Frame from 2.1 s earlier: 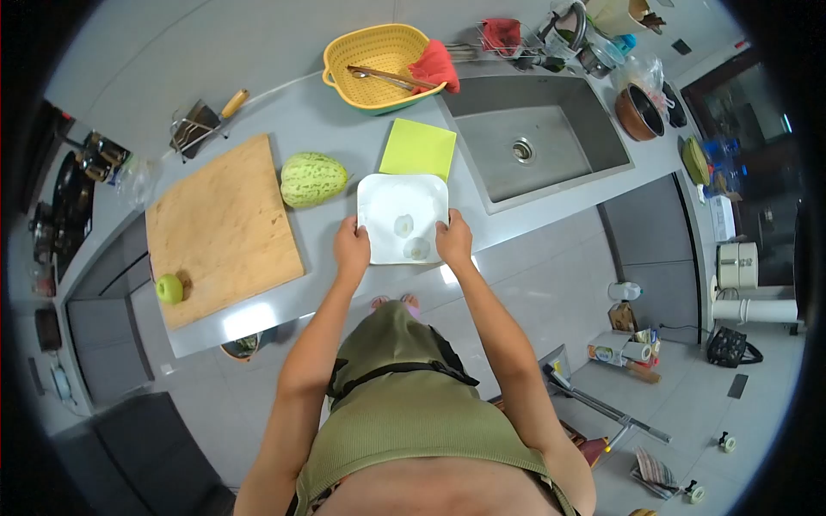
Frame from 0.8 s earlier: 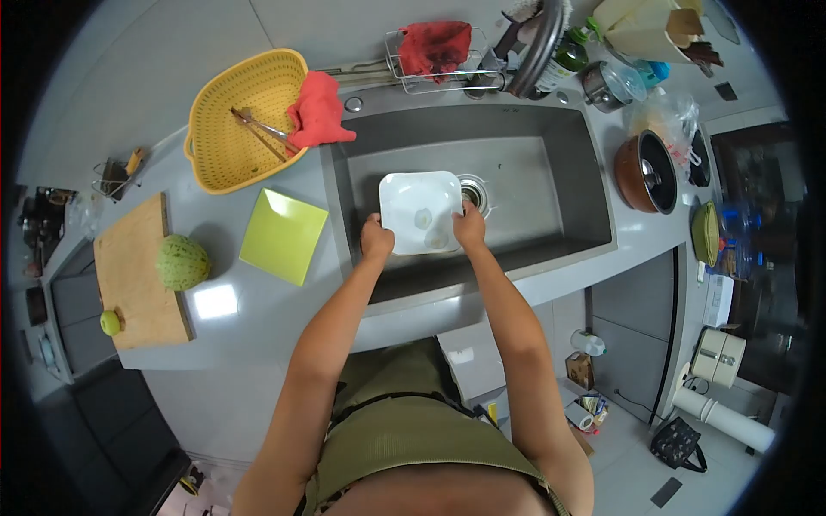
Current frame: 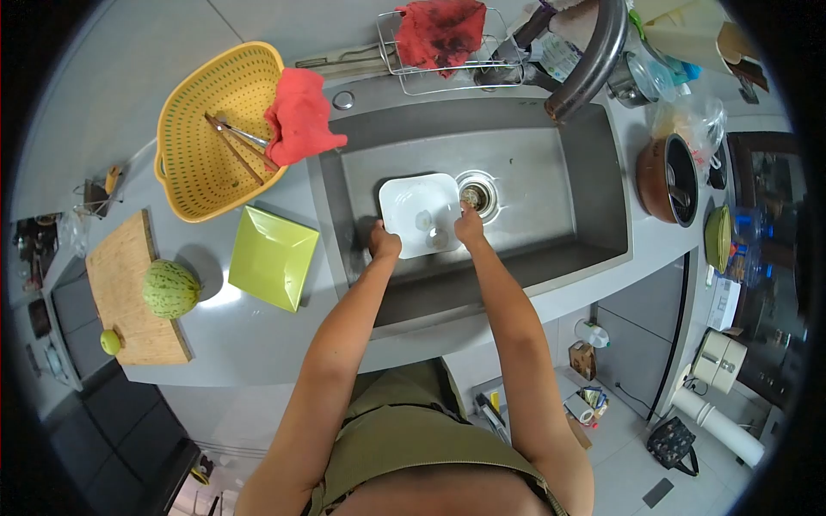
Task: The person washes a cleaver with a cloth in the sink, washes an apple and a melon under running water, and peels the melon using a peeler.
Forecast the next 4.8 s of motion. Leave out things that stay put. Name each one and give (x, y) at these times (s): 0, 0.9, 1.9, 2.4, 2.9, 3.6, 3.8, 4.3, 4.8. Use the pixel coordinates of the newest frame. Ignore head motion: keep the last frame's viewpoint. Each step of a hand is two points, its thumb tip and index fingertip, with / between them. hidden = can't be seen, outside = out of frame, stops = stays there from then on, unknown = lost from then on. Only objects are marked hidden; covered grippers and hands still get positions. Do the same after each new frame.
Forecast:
green square plate: (274, 258) (274, 258) (271, 267) (241, 276) (116, 242) (154, 207) (168, 212) stops
left hand: (386, 236)/(383, 223) (390, 248)/(375, 221) (248, 297)/(239, 283) (214, 322)/(173, 301) (99, 267)/(92, 250) (129, 226)/(130, 198) (151, 224)/(149, 203) (128, 239)/(122, 219) (102, 226)/(96, 211)
right hand: (459, 218)/(459, 200) (433, 229)/(429, 210) (302, 243)/(299, 230) (297, 251)/(295, 239) (134, 226)/(137, 216) (181, 199)/(182, 187) (186, 206)/(188, 199) (148, 222)/(144, 207) (101, 200)/(95, 195)

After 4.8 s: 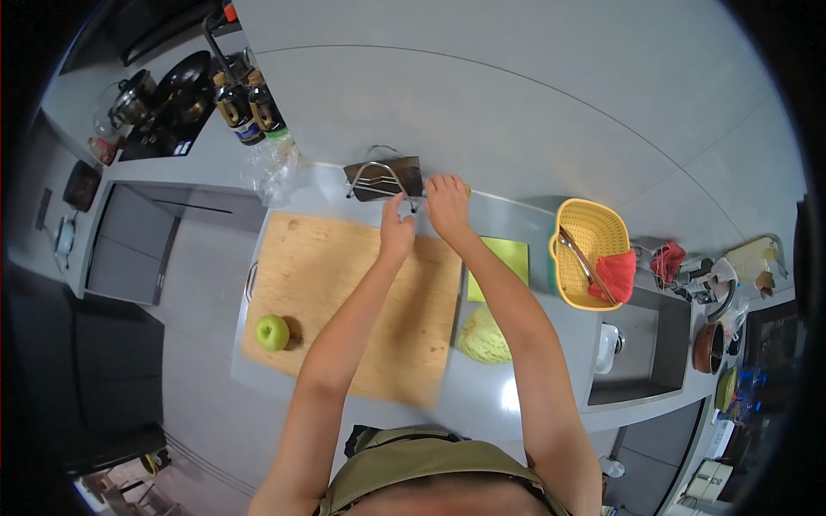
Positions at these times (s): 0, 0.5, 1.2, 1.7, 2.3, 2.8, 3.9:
cleaver with wooden handle: (394, 178) (403, 169) (587, 282) (653, 372) (677, 334) (671, 312) (674, 308)
left hand: (408, 218)/(402, 195) (411, 219)/(408, 198) (581, 321)/(577, 299) (651, 385)/(650, 377) (676, 346)/(674, 327) (681, 330)/(678, 312) (686, 327)/(683, 311)
right hand: (431, 197)/(429, 184) (434, 191)/(436, 180) (600, 330)/(613, 323) (651, 403)/(660, 402) (683, 348)/(684, 345) (683, 323)/(684, 319) (686, 323)/(688, 318)

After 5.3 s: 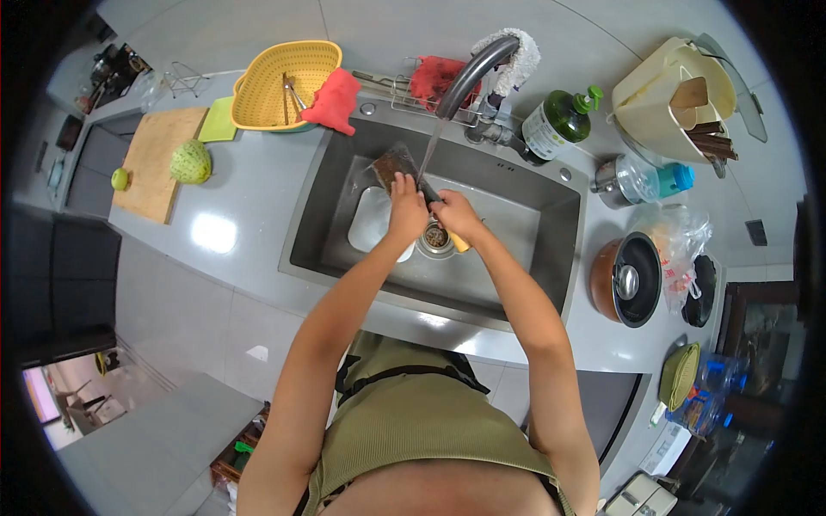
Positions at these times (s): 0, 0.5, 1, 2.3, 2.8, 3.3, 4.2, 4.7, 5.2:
cleaver with wooden handle: (405, 177) (409, 183) (415, 181) (419, 180) (423, 182) (414, 188) (447, 180) (479, 176) (453, 148)
left hand: (421, 197)/(408, 174) (400, 188)/(403, 192) (402, 190)/(396, 188) (402, 182)/(398, 162) (419, 185)/(417, 166) (399, 188)/(392, 170) (458, 191)/(460, 195) (483, 184)/(483, 187) (461, 161)/(458, 162)
right hand: (435, 204)/(434, 204) (441, 226)/(426, 205) (448, 219)/(433, 194) (447, 215)/(432, 192) (445, 218)/(431, 195) (442, 216)/(435, 195) (470, 215)/(469, 202) (516, 166)/(525, 148) (513, 88)/(542, 75)

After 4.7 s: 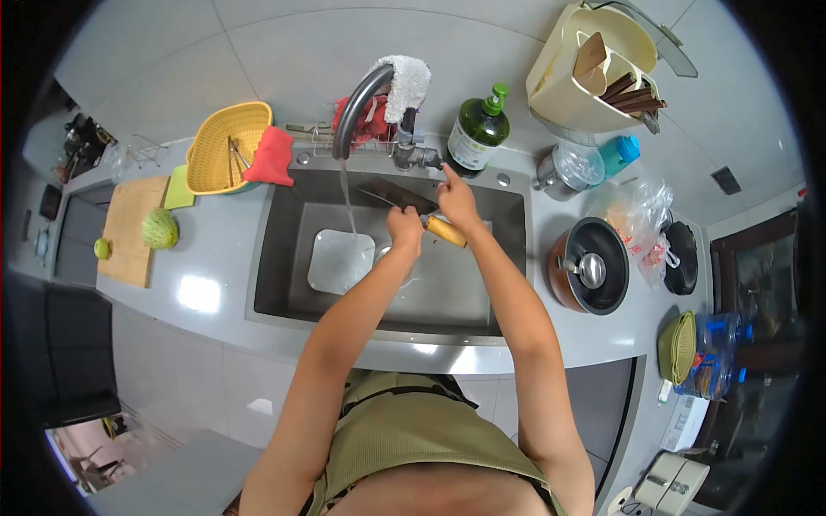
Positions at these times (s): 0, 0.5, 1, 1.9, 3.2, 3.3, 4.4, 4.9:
cleaver with wooden handle: (407, 201) (371, 181) (354, 171) (407, 243) (387, 232) (387, 233) (383, 247) (395, 228)
white and purple dishcloth: (408, 84) (407, 81) (402, 73) (410, 239) (397, 248) (399, 240) (395, 225) (403, 232)
left hand: (411, 208)/(413, 211) (380, 191)/(378, 193) (368, 185)/(369, 190) (397, 257)/(402, 259) (374, 246)/(379, 248) (375, 247)/(381, 249) (372, 250)/(377, 255) (385, 249)/(384, 235)
right hand: (441, 184)/(449, 164) (395, 113)/(425, 91) (407, 102)/(413, 93) (415, 254)/(403, 240) (401, 256)/(396, 243) (401, 243)/(396, 231) (403, 236)/(394, 225) (410, 219)/(414, 210)

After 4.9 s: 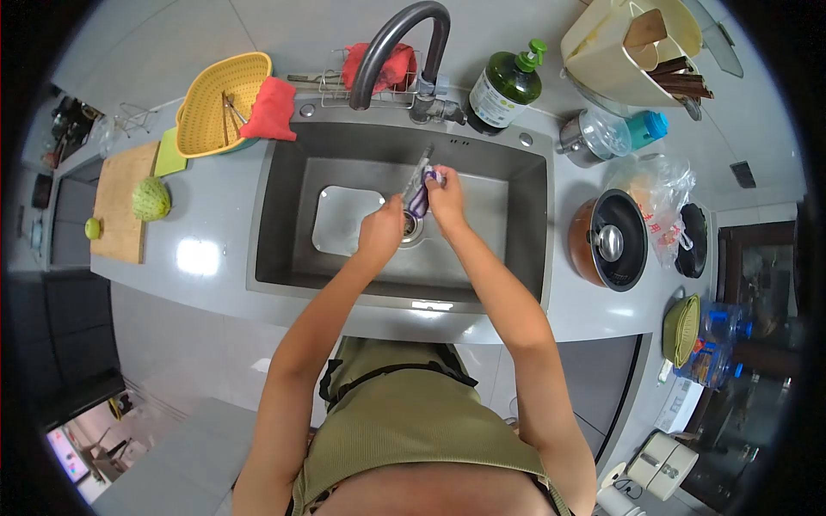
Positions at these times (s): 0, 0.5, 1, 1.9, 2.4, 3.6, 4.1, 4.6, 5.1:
cleaver with wooden handle: (413, 187) (427, 192) (442, 197) (417, 203) (433, 197) (394, 195) (386, 152) (407, 156) (398, 159)
white and purple dishcloth: (419, 191) (437, 216) (412, 194) (447, 179) (390, 191) (435, 175) (406, 79) (413, 92) (409, 117)
left hand: (402, 211)/(400, 195) (415, 226)/(408, 209) (413, 237)/(397, 230) (403, 240)/(384, 235) (406, 235)/(388, 230) (386, 233)/(366, 231) (387, 194)/(366, 193) (403, 200)/(382, 199) (398, 199)/(379, 199)
right hand: (429, 177)/(433, 168) (443, 194)/(446, 186) (427, 212)/(419, 185) (445, 200)/(443, 181) (404, 210)/(392, 192) (438, 196)/(430, 174) (427, 102)/(414, 74) (461, 129)/(467, 109) (427, 128)/(432, 108)

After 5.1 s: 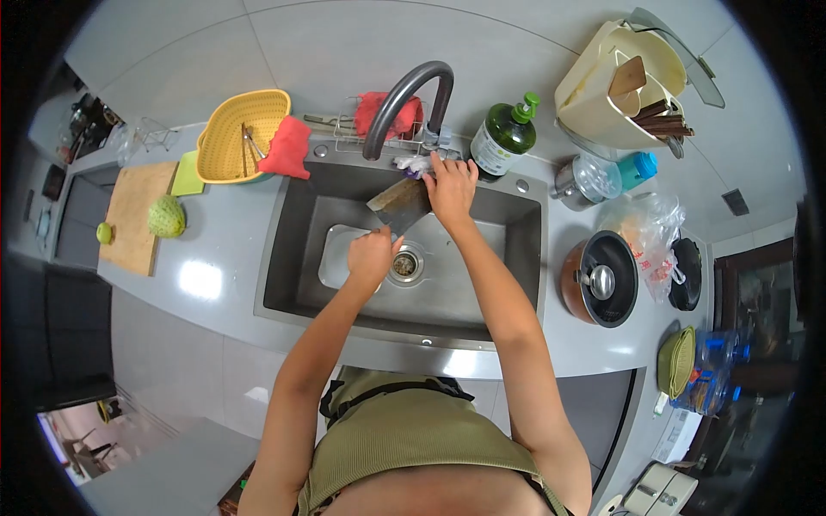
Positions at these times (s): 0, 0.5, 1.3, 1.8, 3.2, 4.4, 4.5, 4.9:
cleaver with wooden handle: (403, 204) (411, 206) (411, 196) (410, 201) (372, 244) (378, 220) (379, 225) (368, 226)
white and purple dishcloth: (414, 165) (444, 155) (417, 137) stops
left hand: (401, 241)/(384, 239) (403, 248)/(384, 247) (405, 238)/(385, 238) (404, 242)/(384, 243) (347, 248)/(345, 230) (356, 220)/(360, 217) (355, 216)/(359, 212) (355, 223)/(355, 216)
right hand: (431, 176)/(436, 157) (452, 177)/(461, 168) (458, 171)/(462, 155) (465, 170)/(465, 159) (385, 234)/(376, 225) (397, 247)/(394, 231) (396, 240)/(393, 228) (393, 229)/(389, 228)

